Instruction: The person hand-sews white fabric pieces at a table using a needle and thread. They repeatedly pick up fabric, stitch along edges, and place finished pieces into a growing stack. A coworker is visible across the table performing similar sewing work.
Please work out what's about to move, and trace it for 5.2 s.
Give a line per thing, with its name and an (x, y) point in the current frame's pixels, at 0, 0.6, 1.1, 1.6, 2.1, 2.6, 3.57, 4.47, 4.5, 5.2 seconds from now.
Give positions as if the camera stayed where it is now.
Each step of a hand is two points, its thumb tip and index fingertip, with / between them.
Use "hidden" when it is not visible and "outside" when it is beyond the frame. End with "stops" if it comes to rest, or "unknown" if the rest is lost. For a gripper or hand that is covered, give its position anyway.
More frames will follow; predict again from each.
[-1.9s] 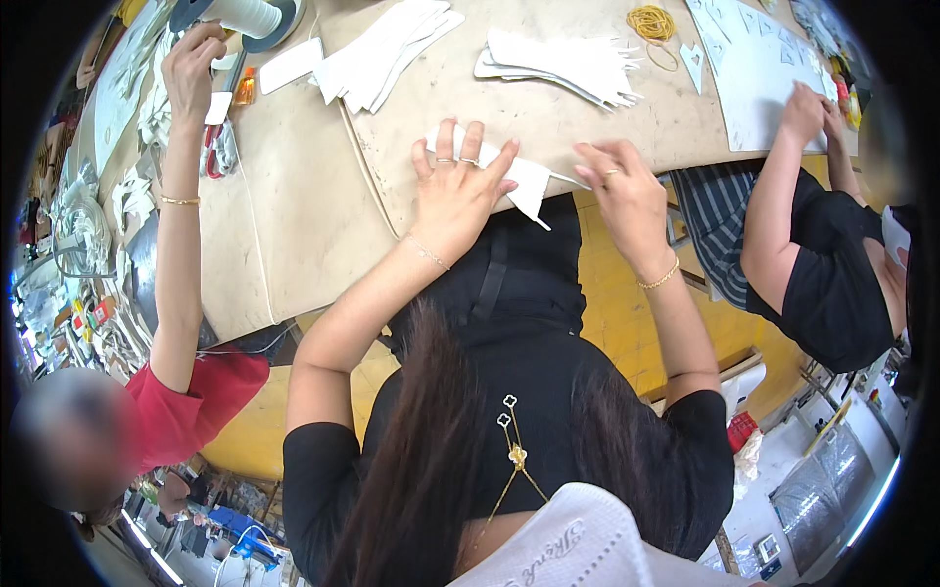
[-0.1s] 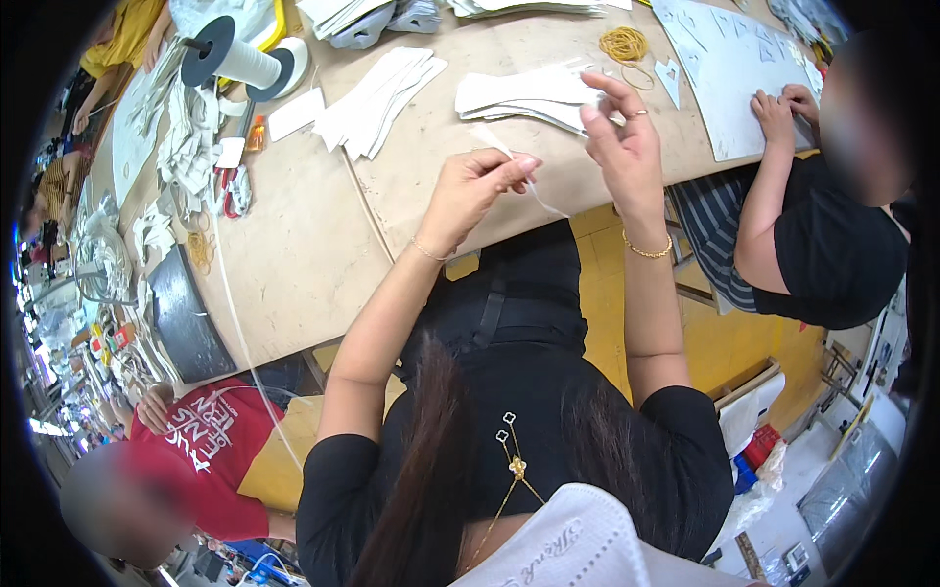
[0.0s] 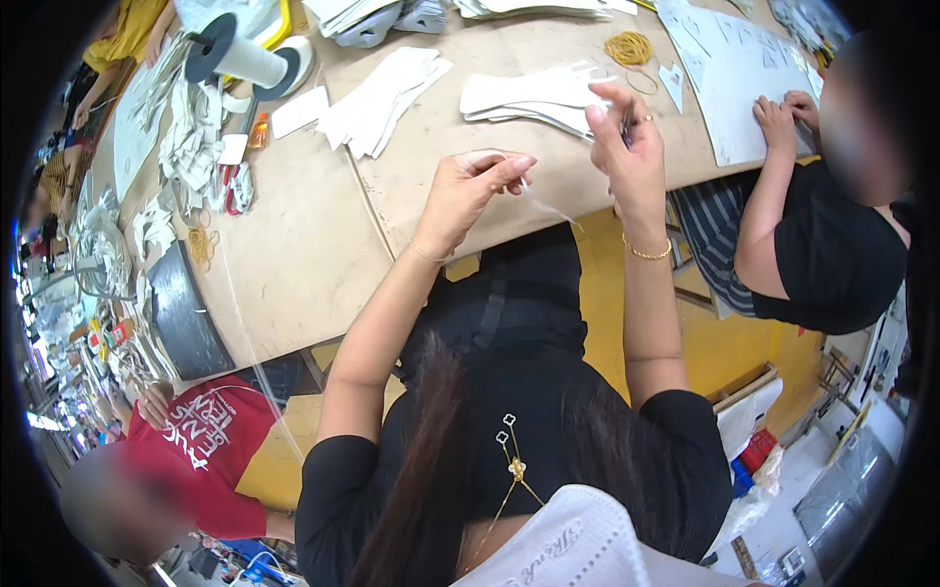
white flared fabric piece: (379, 94) (379, 94) (392, 78) (377, 88) (464, 190) (475, 204) (456, 206) (488, 211) stops
black thread snips: (626, 132) hidden hidden hidden (561, 155) (533, 173) (499, 178) (554, 185) (553, 180) (553, 176)
short white tape strip: (535, 198) (518, 201) hidden hidden hidden hidden (456, 189) (496, 198) stops
left hand: (527, 163)/(532, 170) (468, 154)/(461, 140) (385, 88)/(369, 74) (375, 83)/(359, 81) (440, 184)/(434, 175) (472, 239)/(466, 209) (454, 227)/(449, 205) (477, 235)/(485, 197) (478, 235)/(487, 195) (505, 236)/(514, 189)
right hand: (577, 114)/(573, 95) (531, 161)/(530, 157) (585, 167)/(578, 164) (404, 132)/(409, 132) (516, 118)/(513, 116) (507, 188)/(510, 190) (477, 193)/(494, 197) (530, 194)/(546, 199) (531, 193)/(547, 198) (533, 185)/(559, 188)

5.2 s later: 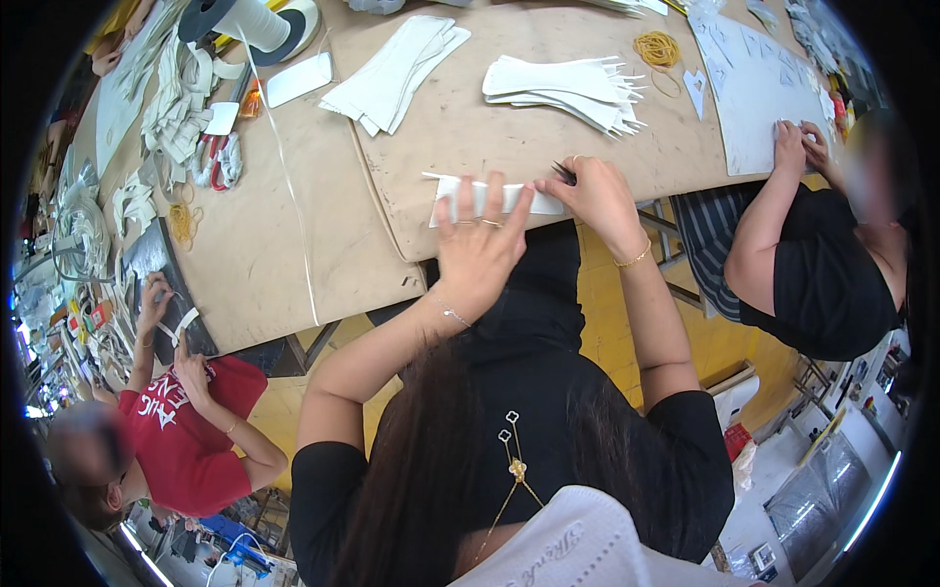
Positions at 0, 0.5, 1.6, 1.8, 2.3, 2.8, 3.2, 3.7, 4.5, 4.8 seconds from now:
white flared fabric piece: (496, 198) (494, 199) (493, 221) (500, 213) (503, 216) (506, 217) (505, 217) (503, 220) (494, 193) (498, 200)
black thread snips: (566, 173) (584, 172) (593, 196) (584, 152) (553, 138) (521, 126) (532, 162) (516, 203) (546, 185) (524, 178)
short white tape strip: (507, 185) (509, 184) (515, 176) (484, 195) (489, 202) (490, 212) stops
left hand: (511, 232)/(527, 185) (526, 230)/(543, 185) (501, 186)/(501, 164) (483, 186)/(476, 161) (482, 200)/(488, 179) (483, 200)/(487, 184) (485, 202)/(486, 185) (483, 203)/(489, 181) (463, 186)/(467, 154) (467, 192)/(473, 166)
right hand: (545, 181)/(569, 186) (561, 182)/(577, 182) (571, 188)/(569, 170) (554, 146)/(554, 133) (510, 137)/(517, 126) (501, 140)/(507, 131) (517, 164)/(521, 155) (513, 207)/(506, 175) (526, 186)/(529, 168) (502, 180)/(510, 171)

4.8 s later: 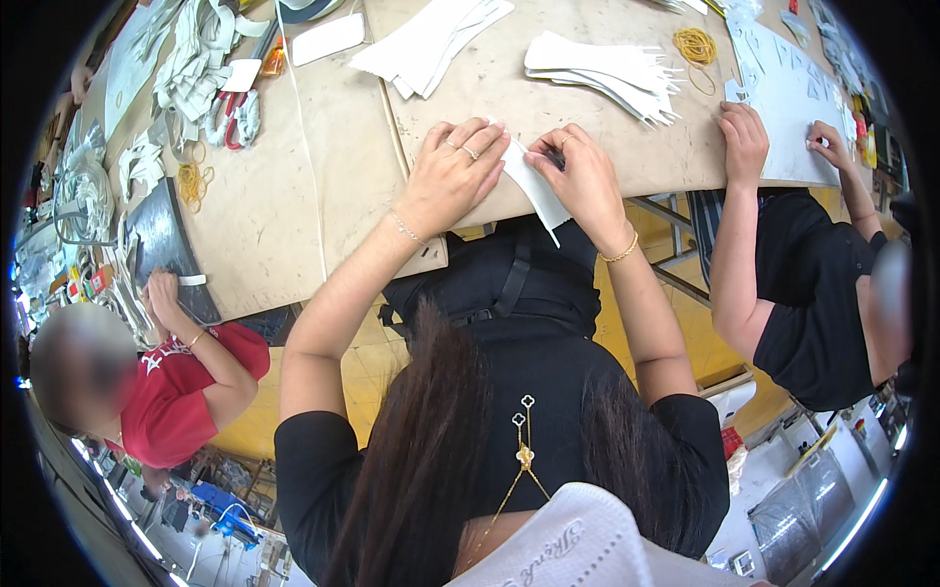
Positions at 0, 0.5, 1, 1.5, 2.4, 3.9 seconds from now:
black thread snips: (555, 157) (554, 154) (549, 168) (540, 177) (572, 143) (543, 130)
left hand: (496, 165)/(505, 139) (497, 166)/(509, 138) (502, 165)/(511, 138) (500, 170)/(513, 139) (493, 176)/(510, 146) (500, 187)/(524, 161)
right hand: (533, 157)/(541, 148) (536, 154)/(536, 137) (542, 169)/(534, 151) (542, 175)/(530, 156) (571, 157)/(549, 140) (548, 133)/(539, 126)

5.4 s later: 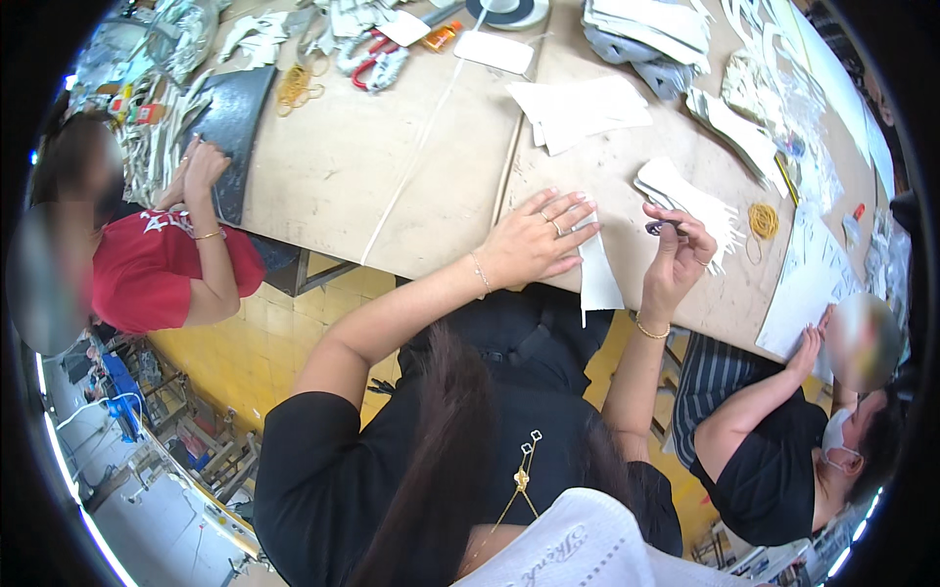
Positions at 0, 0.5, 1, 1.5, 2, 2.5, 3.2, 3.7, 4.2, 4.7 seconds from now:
white flared fabric piece: (593, 260) (571, 259) stops
black thread snips: (664, 229) (668, 218) (681, 205) (628, 114) (554, 27) (521, 9) (527, 10) (519, 6) outside outside
white tape spool with dark ends: (507, 4) outside stops
short white tape strip: (582, 270) (562, 265) stops
long white tape strip: (416, 151) (416, 151) (422, 196) (485, 252) (482, 186) (434, 122) (436, 115) (454, 133) (443, 146) (408, 190)
left hand: (574, 259)/(598, 225) (515, 2)/outside (478, 122)/(484, 142) (378, 490)/(381, 491) (402, 383)/(393, 379) outside outside (509, 19)/outside outside (408, 201)/(392, 189)
right hand: (656, 220)/(665, 218) (646, 202)/(655, 198) (659, 179)/(657, 182) (559, 114)/(556, 98) (539, 32)/(548, 6) (517, 20)/(530, 4) (526, 20)/(526, 6) (523, 16)/(520, 1) outside outside

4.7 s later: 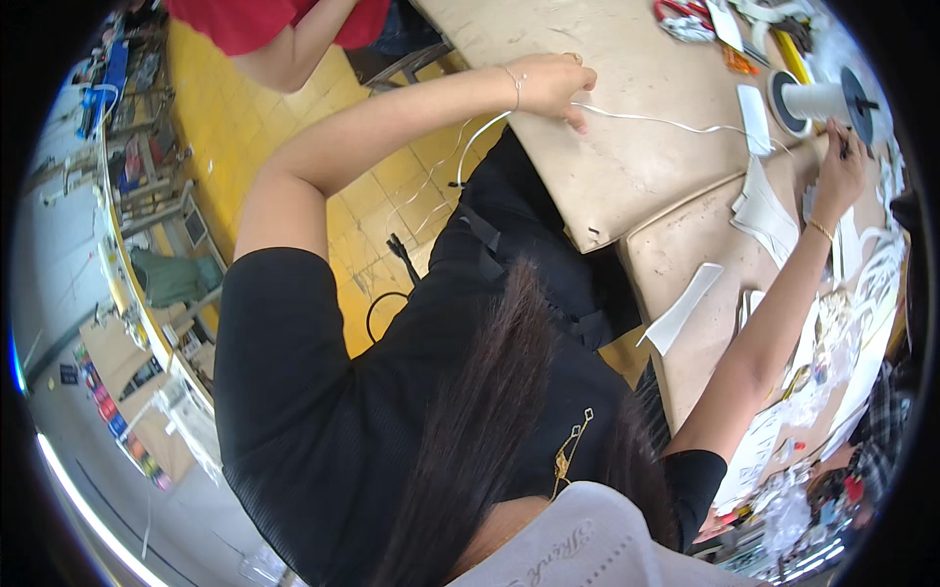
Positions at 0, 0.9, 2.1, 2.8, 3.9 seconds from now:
black thread snips: (843, 145) (856, 282) hidden outside hidden
white tape spool with dark ends: (820, 101) (820, 101) (820, 101) (816, 83) (826, 110)
long white tape strip: (599, 112) (285, 304) hidden hidden hidden
long white tape strip: hidden hidden (762, 361) (657, 349) (678, 365)
left hand: (591, 119)/(583, 95) (205, 271)/(195, 303) (680, 240)/(708, 228) (810, 74)/(813, 91) (618, 471)/(618, 463)
right hand: (831, 121)/(833, 119) (845, 251)/(843, 244) (696, 474)/(697, 473) outside (617, 438)/(616, 422)

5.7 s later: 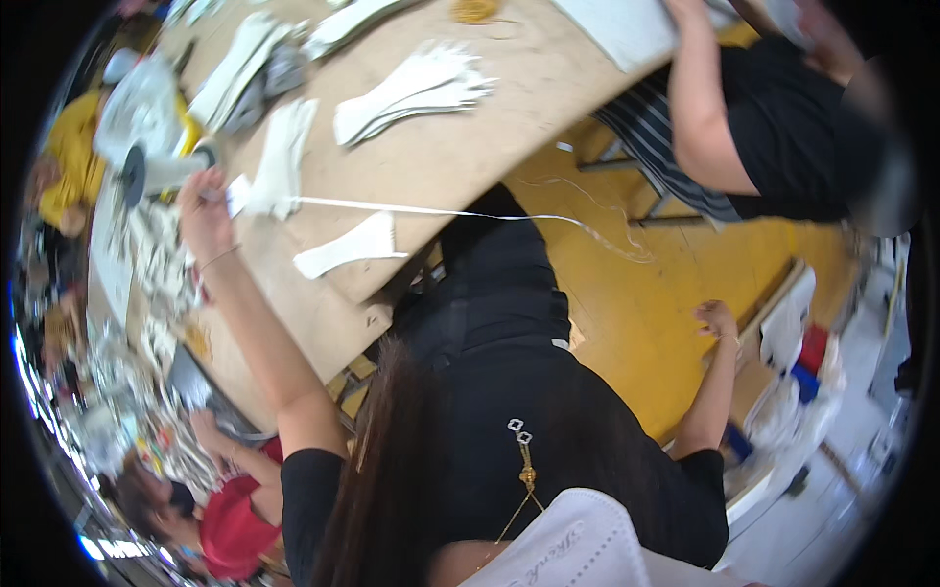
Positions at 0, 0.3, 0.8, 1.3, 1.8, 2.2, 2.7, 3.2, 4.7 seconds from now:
black thread snips: hidden (478, 97) hidden hidden hidden (547, 208) (219, 165) (225, 153) (403, 178)
short white tape strip: (354, 260) (354, 260) (354, 260) (354, 260) (354, 260) (354, 260) (354, 260) (354, 260) (376, 246)
long white tape strip: (455, 213) (400, 155) (395, 126) (566, 375) (450, 309) (399, 280) (309, 263) (317, 270) hidden
left hand: (189, 173)/(199, 166) (546, 204)/(537, 208) (522, 275)/(503, 266) (161, 186)/(177, 162) (171, 209)/(182, 196) (227, 217)/(245, 201) (235, 237)/(248, 220) (244, 233)/(252, 218) (394, 253)/(377, 231)
right hand: (702, 318)/(709, 316) (448, 120)/(461, 115) (489, 165)/(503, 181) (833, 469)/(829, 471) (693, 402)/(690, 409) (536, 223)/(533, 206) (228, 167)/(204, 176) (216, 171)/(214, 167) (385, 206)/(396, 205)

